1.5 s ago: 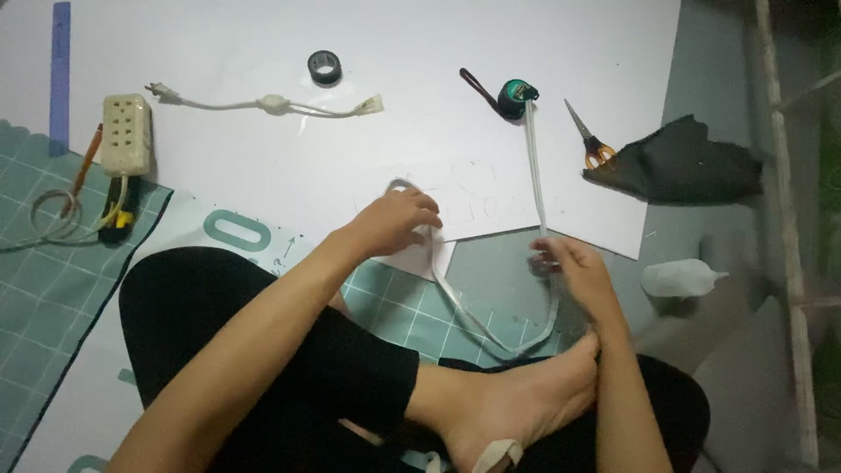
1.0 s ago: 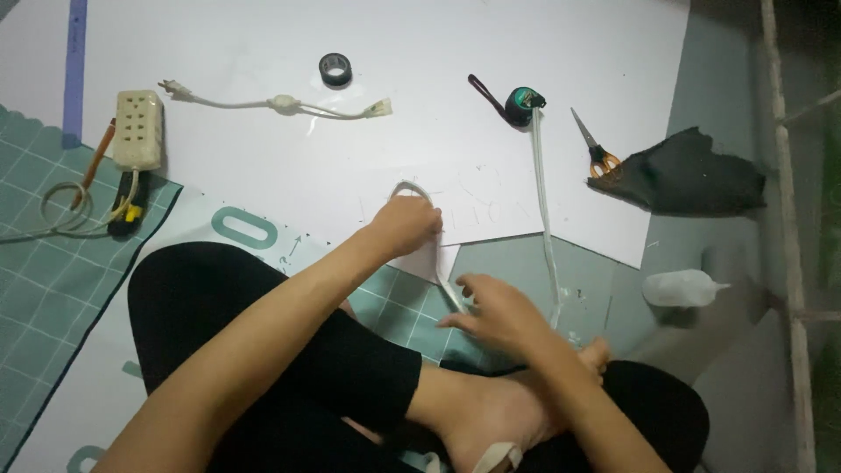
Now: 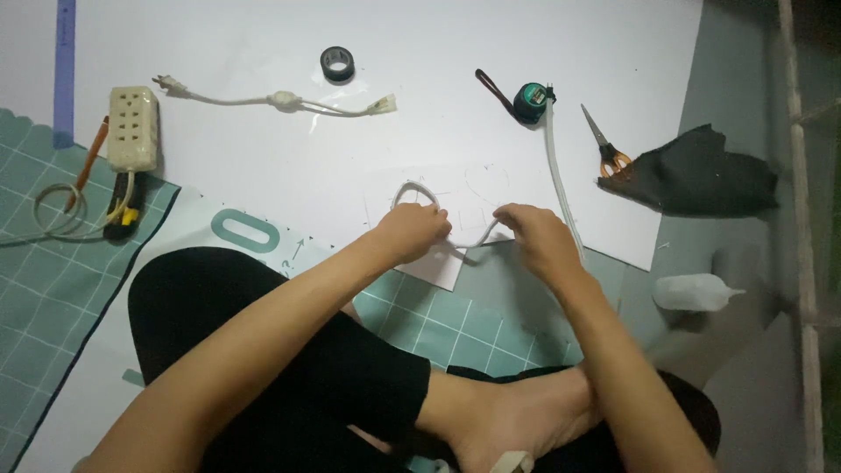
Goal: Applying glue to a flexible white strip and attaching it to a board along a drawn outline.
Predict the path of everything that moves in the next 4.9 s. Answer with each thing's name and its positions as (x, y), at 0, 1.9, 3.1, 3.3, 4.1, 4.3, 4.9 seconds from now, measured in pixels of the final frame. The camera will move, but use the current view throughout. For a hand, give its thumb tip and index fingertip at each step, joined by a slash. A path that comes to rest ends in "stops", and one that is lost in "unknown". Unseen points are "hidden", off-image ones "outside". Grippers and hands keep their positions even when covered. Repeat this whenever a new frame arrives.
flexible white strip: (506, 223) (560, 345) (546, 349) (548, 349) (551, 358) stops
left hand: (432, 236)/(436, 233) (440, 226)/(453, 215) (441, 231)/(449, 230) (440, 234)/(448, 231) (459, 250)/(449, 197) stops

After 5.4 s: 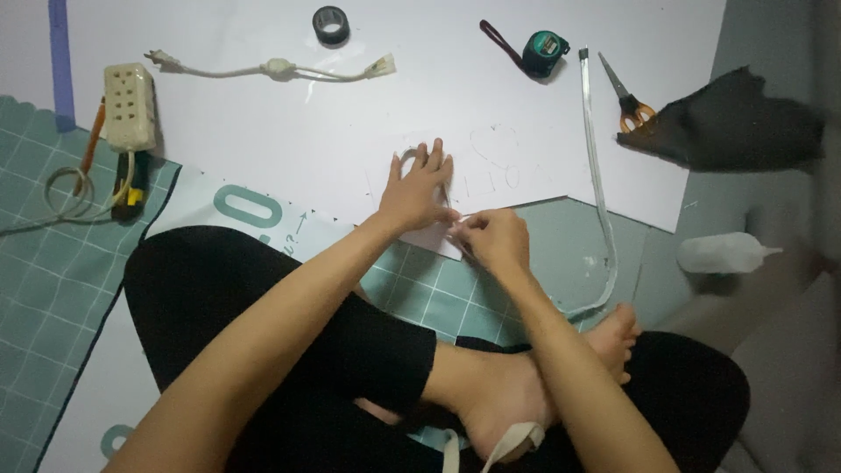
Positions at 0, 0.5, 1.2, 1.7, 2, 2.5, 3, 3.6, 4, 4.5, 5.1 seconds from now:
flexible white strip: (573, 314) (572, 313) (573, 310) (545, 305) (549, 303) (555, 304) (553, 305) (523, 282) (589, 223) (521, 178) (528, 193)
right hand: (463, 234)/(463, 231) (473, 220)/(469, 221) (478, 217)/(473, 216) (508, 210)/(509, 212) (537, 217)/(534, 219) (540, 223)/(536, 221) (533, 228)/(531, 221) (523, 295)/(515, 259) (612, 223)/(614, 207) (524, 151)/(544, 130) (496, 221)/(544, 162)

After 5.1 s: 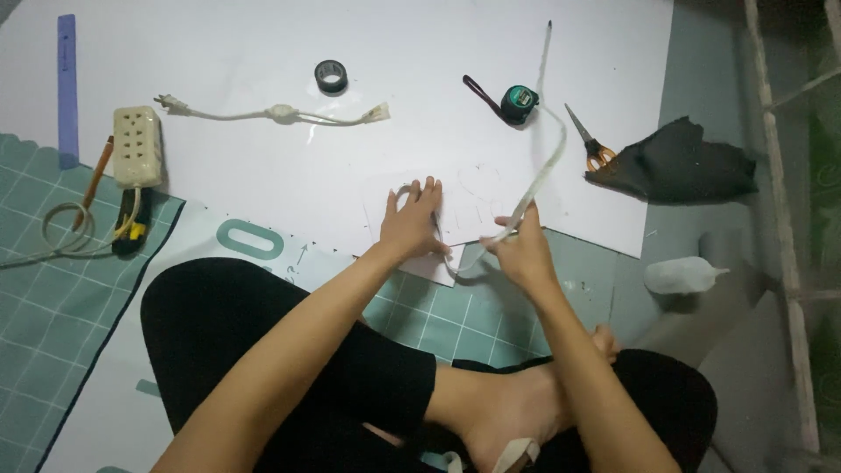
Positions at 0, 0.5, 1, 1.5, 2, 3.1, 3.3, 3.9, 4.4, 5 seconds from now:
flexible white strip: (515, 221) (454, 178) (440, 170) (439, 163) (439, 167) (473, 178) (471, 171) (454, 156) (450, 155) (444, 151)
right hand: (487, 246)/(530, 192) (467, 221)/(472, 189) (462, 218)/(468, 190) (461, 219)/(468, 198) (462, 217)/(470, 199) (476, 254)/(479, 245) (473, 256)/(475, 249) (469, 221)/(467, 216) (465, 217)/(463, 213) (460, 216)/(458, 208)

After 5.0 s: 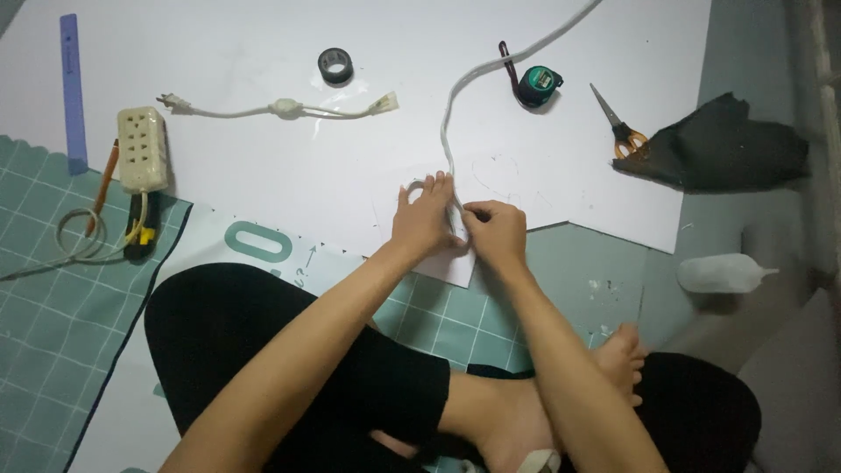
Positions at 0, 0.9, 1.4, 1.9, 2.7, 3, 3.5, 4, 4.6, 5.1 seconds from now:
flexible white strip: (447, 152) (452, 152) (453, 148) (457, 145) (522, 197) stops
small board with drawn outline: (472, 196) (472, 196) (472, 196) (472, 196) (473, 208) (477, 216) (485, 217) (508, 232) (515, 241) (515, 241)
left hand: (460, 248)/(450, 177) (461, 254)/(459, 195) (458, 251)/(463, 193) (456, 253)/(469, 184) (443, 229)/(407, 182) (445, 210)/(398, 181) (466, 237)/(433, 181) (469, 267)/(470, 193) (516, 257)/(523, 220) (526, 262)/(540, 230)
right hand: (468, 217)/(465, 209) (472, 240)/(477, 231) (470, 240)/(469, 230) (472, 239)/(472, 231) (542, 215)/(561, 207) (575, 234)/(577, 223) (625, 303)/(621, 287) (615, 308)/(619, 291) (685, 319)/(696, 305) (684, 314)/(705, 305)

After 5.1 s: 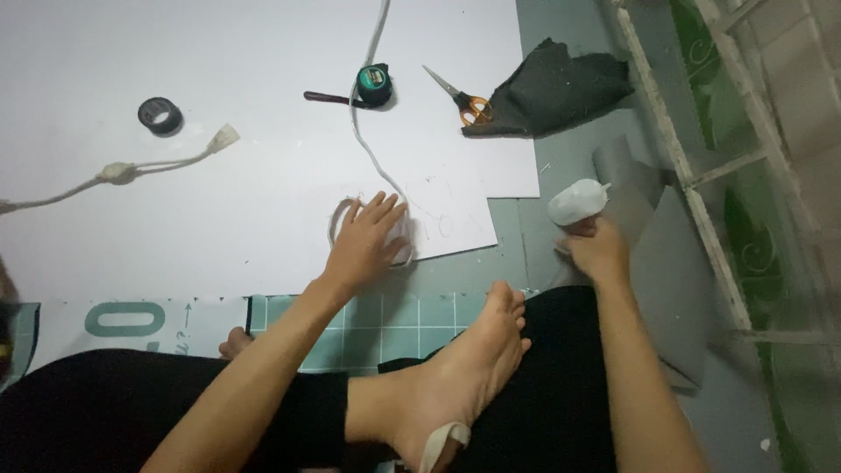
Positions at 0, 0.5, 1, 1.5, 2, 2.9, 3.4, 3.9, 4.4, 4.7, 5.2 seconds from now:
white plastic glue bottle: (578, 202) (578, 202) (578, 202) (578, 202) (578, 202) (578, 202) (578, 202) (575, 202) (415, 219) (364, 234) (373, 275)
left hand: (403, 240)/(405, 206) (401, 234)/(398, 201) (387, 224)/(381, 193) (391, 224)/(386, 196) (392, 227)/(391, 200) (385, 223)/(389, 196) (370, 224)/(383, 198) (361, 213)/(358, 188) (407, 268)/(384, 185) (377, 265)/(358, 210) (380, 299)/(358, 261)
right hand: (564, 238)/(582, 223) (563, 234)/(593, 215) (565, 249)/(592, 229) (578, 246)/(603, 230) (578, 240)/(595, 230) (542, 255)/(539, 241) (560, 245)/(565, 235) (549, 212)/(581, 203) (403, 250)/(427, 206) (379, 264)/(390, 209) (453, 190)/(457, 191)

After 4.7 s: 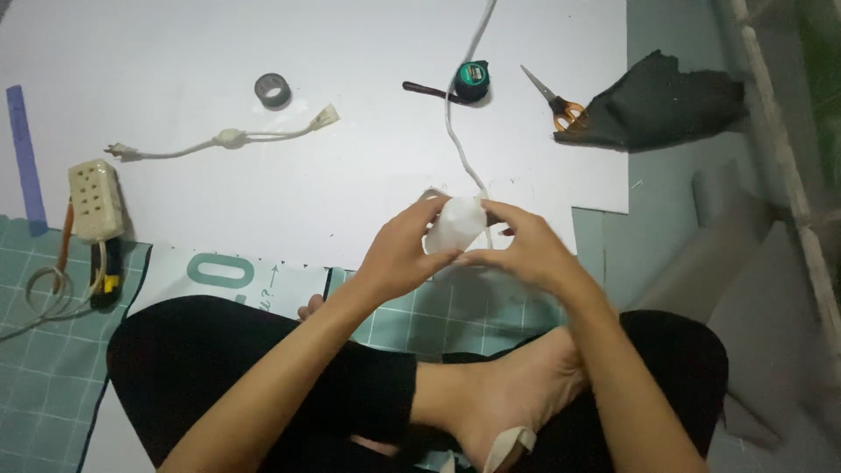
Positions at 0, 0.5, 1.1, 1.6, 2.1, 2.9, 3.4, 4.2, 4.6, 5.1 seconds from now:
white plastic glue bottle: (456, 226) (451, 268) (459, 275) (457, 271) (455, 270) (493, 232) (497, 229) (503, 226) stops
left hand: (466, 258)/(454, 202) (456, 292)/(436, 251) (472, 286)/(442, 264) (468, 279)/(441, 262) (467, 277)/(439, 261) (497, 268)/(479, 212) (503, 259)/(494, 201) (474, 230)/(487, 202) (469, 238)/(501, 207) (486, 247)/(517, 226)
right hand: (465, 258)/(480, 206) (547, 196)/(547, 198) (556, 185)/(548, 188) (556, 183)/(547, 188) (552, 182)/(542, 186) (492, 275)/(502, 215) (483, 260)/(507, 209) (485, 249)/(517, 209) (484, 246)/(519, 212) (494, 243)/(524, 214)

